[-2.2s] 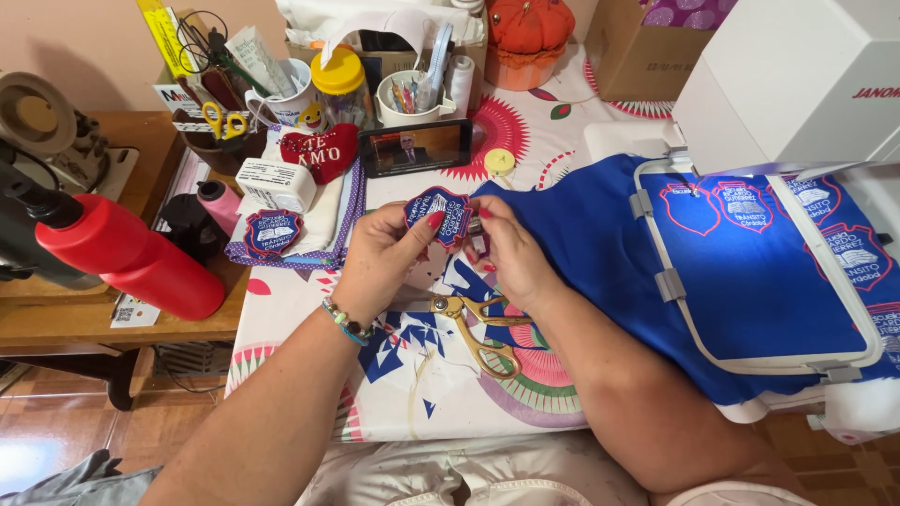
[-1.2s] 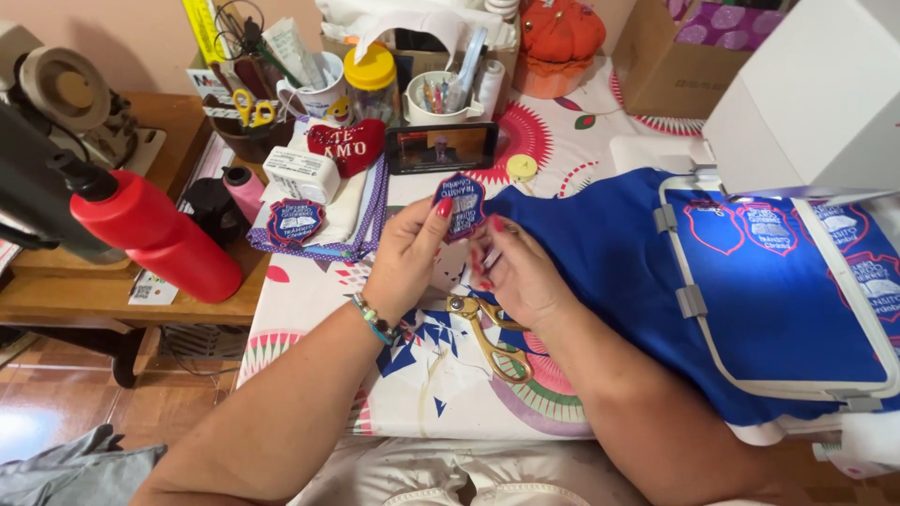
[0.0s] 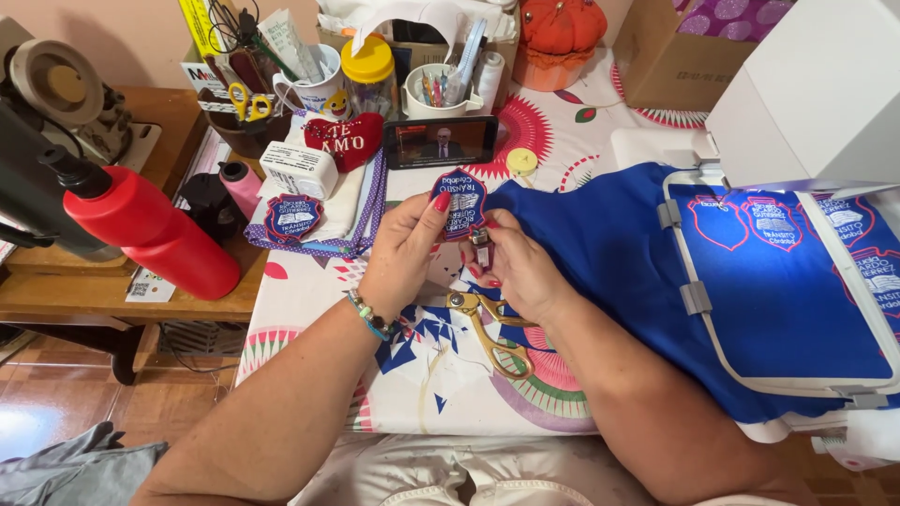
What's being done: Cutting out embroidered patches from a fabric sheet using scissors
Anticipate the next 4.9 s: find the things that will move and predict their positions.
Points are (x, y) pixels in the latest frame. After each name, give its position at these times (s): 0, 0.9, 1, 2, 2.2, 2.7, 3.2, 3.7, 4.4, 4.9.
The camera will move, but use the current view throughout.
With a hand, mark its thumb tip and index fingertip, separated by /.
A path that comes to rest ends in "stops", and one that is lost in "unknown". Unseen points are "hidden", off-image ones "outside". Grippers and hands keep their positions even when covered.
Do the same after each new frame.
blue shield-shaped embroidered patch: (458, 205) (462, 206) (461, 205) (476, 205) (468, 200) (458, 190) (472, 217) (479, 210) stops
purple lighter: (481, 250) (481, 251) (482, 251) (517, 226) (491, 243) (480, 254) (525, 223) (536, 215) stops
left hand: (437, 196)/(464, 219) (434, 201)/(459, 220) (435, 197)/(460, 218) (467, 208)/(478, 196) (448, 198)/(469, 185) (433, 189)/(453, 183) (462, 208)/(467, 218) (471, 227)/(467, 229) (455, 205)/(455, 210) (423, 171)/(443, 188)
right hand: (490, 227)/(478, 224) (490, 224)/(480, 223) (491, 224)/(479, 224) (488, 214)/(494, 214) (506, 204)/(480, 220) (485, 219)/(467, 234) (491, 214)/(498, 217) (498, 207)/(507, 219) stops

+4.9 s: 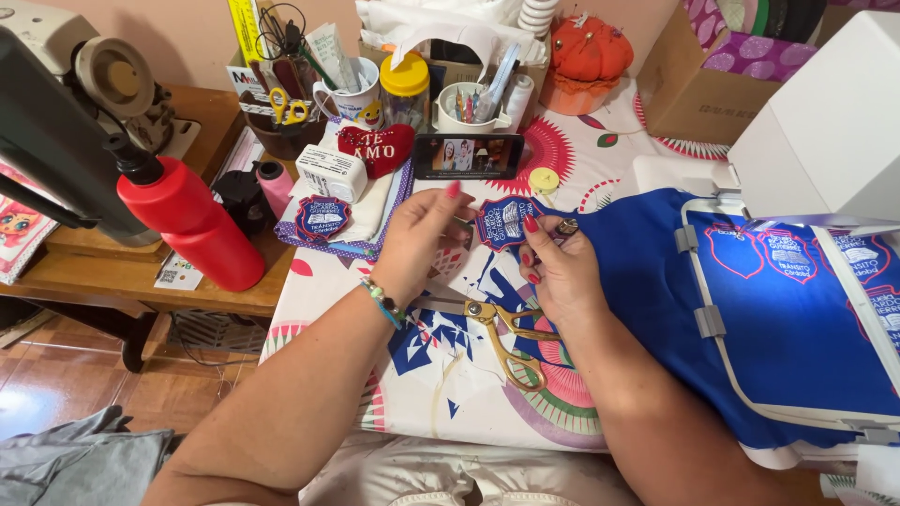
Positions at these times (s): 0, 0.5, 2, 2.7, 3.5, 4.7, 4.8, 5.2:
blue shield-shaped embroidered patch: (506, 222) (515, 221) (522, 261) (516, 255) (511, 259) (516, 253) (515, 252) (499, 225)
purple lighter: (561, 232) (570, 231) (565, 237) (555, 235) (558, 245) (565, 244) (566, 243) (527, 252)
left hand: (454, 182)/(470, 200) (472, 221)/(471, 246) (507, 251)/(490, 284) (514, 275)/(496, 285) (511, 277)/(501, 284) (506, 271)/(502, 275) (511, 270)/(506, 275) (484, 216)/(482, 222)
right hand: (526, 218)/(535, 234) (532, 219)/(544, 231) (534, 225)/(529, 238) (527, 220)/(527, 244) (526, 222)/(536, 261) (526, 222)/(535, 256) (527, 220)/(536, 255) (540, 214)/(518, 243)

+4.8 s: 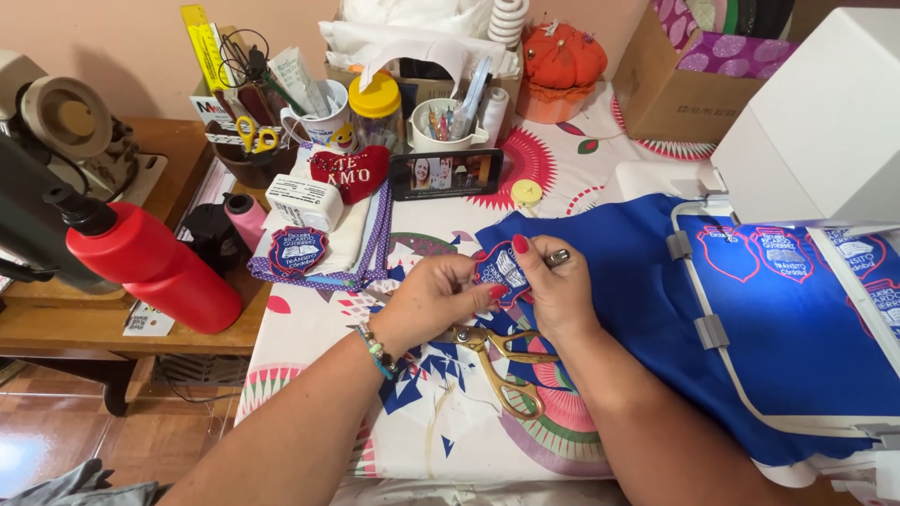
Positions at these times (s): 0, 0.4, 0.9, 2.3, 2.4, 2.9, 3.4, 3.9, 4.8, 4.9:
blue shield-shaped embroidered patch: (502, 273) (482, 247) (469, 232) (476, 237) (476, 237) (477, 241) (478, 243) (482, 249) (485, 261) (486, 260)
purple lighter: (554, 260) (515, 271) (497, 288) (499, 275) (498, 275) (504, 269) (507, 263) (512, 257) stops
left hand: (499, 292)/(495, 297) (466, 239)/(465, 245) (452, 226)/(452, 235) (457, 232)/(457, 241) (458, 232)/(458, 241) (461, 236)/(460, 245) (460, 236)/(461, 246) (466, 239)/(466, 250) (469, 250)/(465, 260) (467, 250)/(464, 260)
right hand: (512, 238)/(524, 274) (525, 231)/(504, 262) (493, 253)/(475, 279) (505, 249)/(492, 253) (505, 249)/(492, 253) (513, 241)/(501, 247) (521, 240)/(512, 244) (525, 236)/(518, 239) stops

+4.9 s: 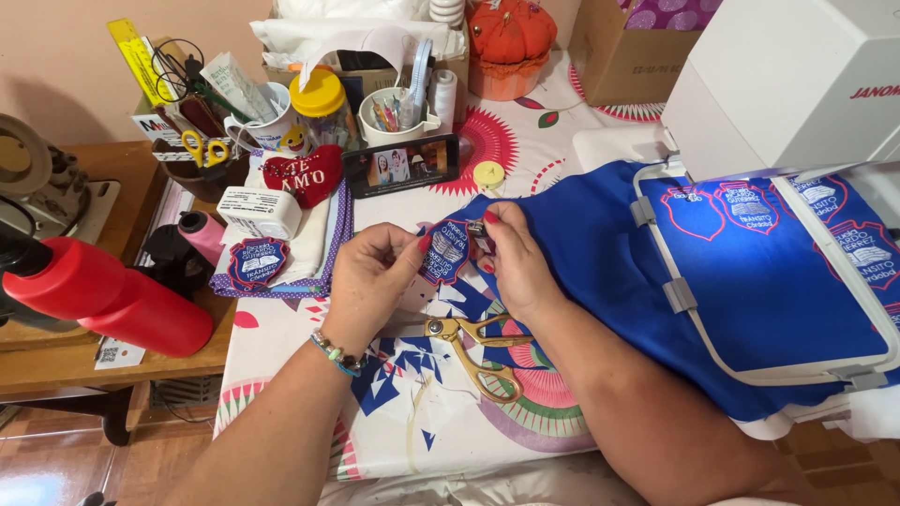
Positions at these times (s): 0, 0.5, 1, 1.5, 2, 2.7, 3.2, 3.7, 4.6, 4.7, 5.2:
blue shield-shaped embroidered patch: (446, 249) (435, 240) (434, 234) (440, 243) (433, 239) (390, 224) (420, 242) (451, 249) (450, 244) (449, 246) (408, 222)
purple lighter: (481, 240) (477, 243) (480, 243) (498, 242) (505, 239) (457, 250) (507, 234) (506, 238) (507, 237) (502, 238) (498, 278)
left hand: (425, 241)/(424, 251) (415, 233)/(413, 246) (414, 226)/(418, 236) (416, 231)/(419, 236) (432, 255)/(434, 243) (399, 219)/(400, 237) (428, 247)/(425, 259) (449, 276)/(442, 275) (449, 267)/(444, 269) (434, 251)/(435, 257) (402, 218)/(401, 233)
right hand: (488, 216)/(485, 221) (483, 224)/(479, 228) (497, 207)/(459, 219) (456, 240)/(464, 244) (463, 234)/(470, 228) (456, 247)/(442, 242) (471, 224)/(468, 245) (462, 239)/(473, 245) (461, 235)/(475, 248) (460, 238)/(470, 246) (564, 258)/(501, 295)

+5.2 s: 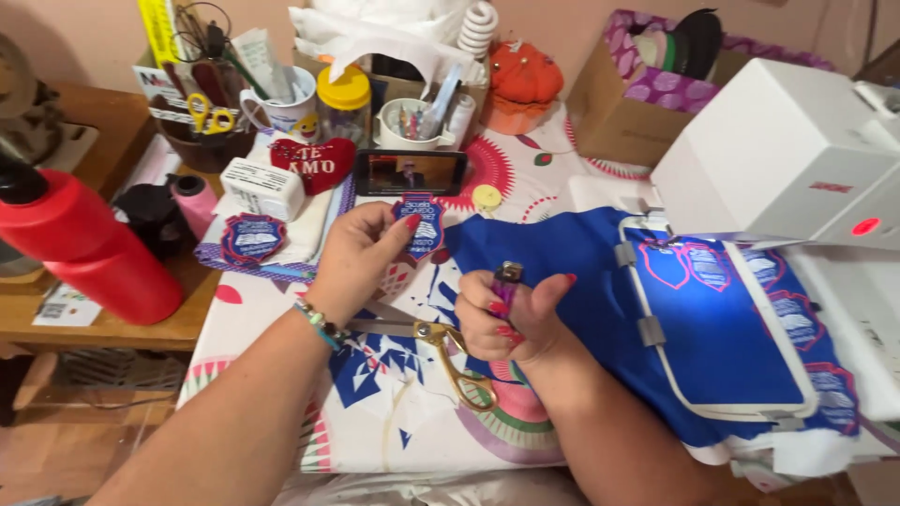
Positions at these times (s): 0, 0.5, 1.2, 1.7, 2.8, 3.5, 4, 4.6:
blue shield-shaped embroidered patch: (419, 226) (414, 217) (424, 225) (427, 229) (432, 235) (437, 242) stops
purple lighter: (503, 291) (453, 283) (470, 275) (469, 275) (474, 275) (477, 269) (481, 267) (467, 268)
left hand: (414, 222)/(410, 236) (413, 214)/(410, 225) (425, 229)/(422, 232) (428, 235)/(424, 237) (428, 231)/(429, 229) (431, 237)/(433, 232) (433, 239)/(433, 234) (432, 265)/(425, 241)
right hand: (569, 281)/(502, 307) (451, 262)/(432, 255) (471, 255)/(460, 250) (467, 256)/(460, 251) (471, 254)/(463, 248) (477, 249)/(468, 246) (486, 244)/(478, 239) (470, 249)/(459, 236)

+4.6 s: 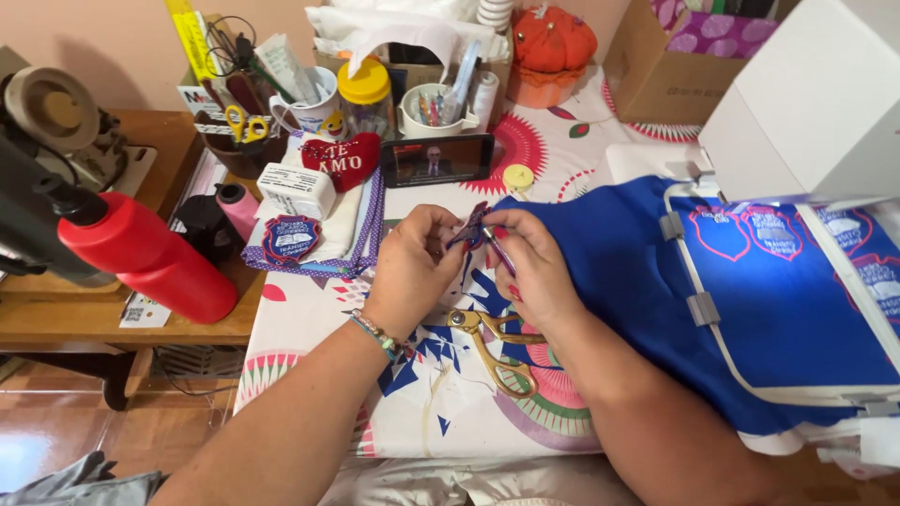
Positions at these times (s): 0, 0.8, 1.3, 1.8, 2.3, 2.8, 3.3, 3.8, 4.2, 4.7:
blue shield-shaped embroidered patch: (470, 229) (461, 231) (468, 232) (467, 236) (470, 238) (474, 239) (477, 253) (474, 230) (453, 206) (462, 211)
purple lighter: (499, 252) (492, 250) (490, 250) (486, 256) (494, 234) (517, 233) (516, 239) (521, 236) (498, 234) (501, 251)
left hand: (462, 251)/(453, 228) (452, 247)/(443, 223) (458, 252)/(443, 211) (463, 254)/(446, 213) (461, 260)/(448, 213) (476, 263)/(462, 260) (478, 252)/(470, 233) (454, 221)/(451, 235) (444, 211)/(438, 219) (452, 223)/(442, 224)
right hand: (500, 232)/(488, 219) (502, 235)/(491, 227) (497, 231)/(489, 225) (491, 235)/(483, 229) (502, 232)/(502, 223) (492, 239)/(491, 232) (483, 242)/(498, 248) (487, 240)/(503, 245) (506, 219)/(493, 226) (504, 234)/(490, 214)

